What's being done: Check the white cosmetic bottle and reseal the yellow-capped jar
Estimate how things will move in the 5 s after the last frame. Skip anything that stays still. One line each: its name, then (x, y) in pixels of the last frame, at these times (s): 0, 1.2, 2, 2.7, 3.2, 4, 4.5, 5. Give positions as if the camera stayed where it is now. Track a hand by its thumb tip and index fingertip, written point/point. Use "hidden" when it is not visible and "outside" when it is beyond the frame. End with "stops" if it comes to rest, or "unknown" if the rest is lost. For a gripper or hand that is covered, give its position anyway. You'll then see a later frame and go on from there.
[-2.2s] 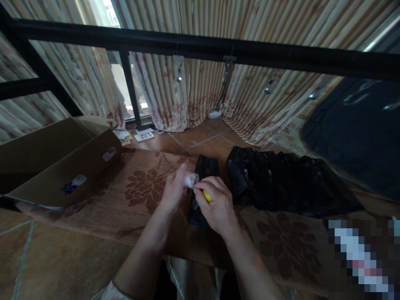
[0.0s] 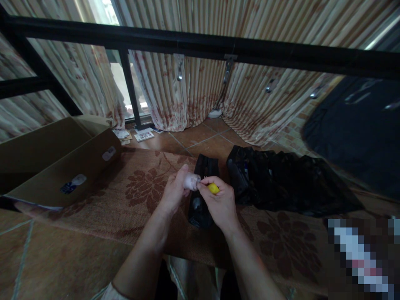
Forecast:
small white jar: (193, 182) (191, 181) (190, 181) (188, 180) (184, 180) (203, 177) (202, 183) (196, 177)
yellow cap: (213, 189) (206, 196) (214, 192) (215, 195) (204, 203) (212, 182) (213, 184) (206, 177)
left hand: (189, 164)/(193, 180) (185, 163)/(191, 181) (185, 163)/(192, 179) (182, 162)/(194, 177) (182, 164)/(192, 176) (208, 180)/(208, 168) (210, 196)/(210, 174) (203, 185)/(202, 168)
right hand: (198, 184)/(199, 186) (194, 190)/(193, 193) (203, 184)/(201, 187) (206, 187)/(194, 182) (194, 196)/(183, 187) (220, 176)/(210, 166) (216, 177)/(212, 162) (203, 186)/(207, 166)

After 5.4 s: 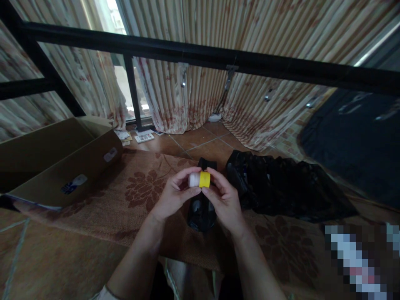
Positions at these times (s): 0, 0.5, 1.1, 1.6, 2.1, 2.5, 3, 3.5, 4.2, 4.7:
left hand: (203, 191)/(202, 171) (201, 193)/(201, 172) (196, 182)/(198, 174) (199, 187)/(199, 169) (205, 190)/(203, 172) (198, 182)/(198, 169) (205, 193)/(204, 173) (202, 187)/(201, 171) stops
right hand: (203, 189)/(207, 170) (203, 187)/(205, 174) (201, 193)/(204, 174) (201, 188)/(205, 175) (214, 177)/(211, 196) (204, 187)/(206, 168) (209, 179)/(205, 185) (203, 187)/(205, 169) (205, 183)/(205, 174) (206, 183)/(206, 175)

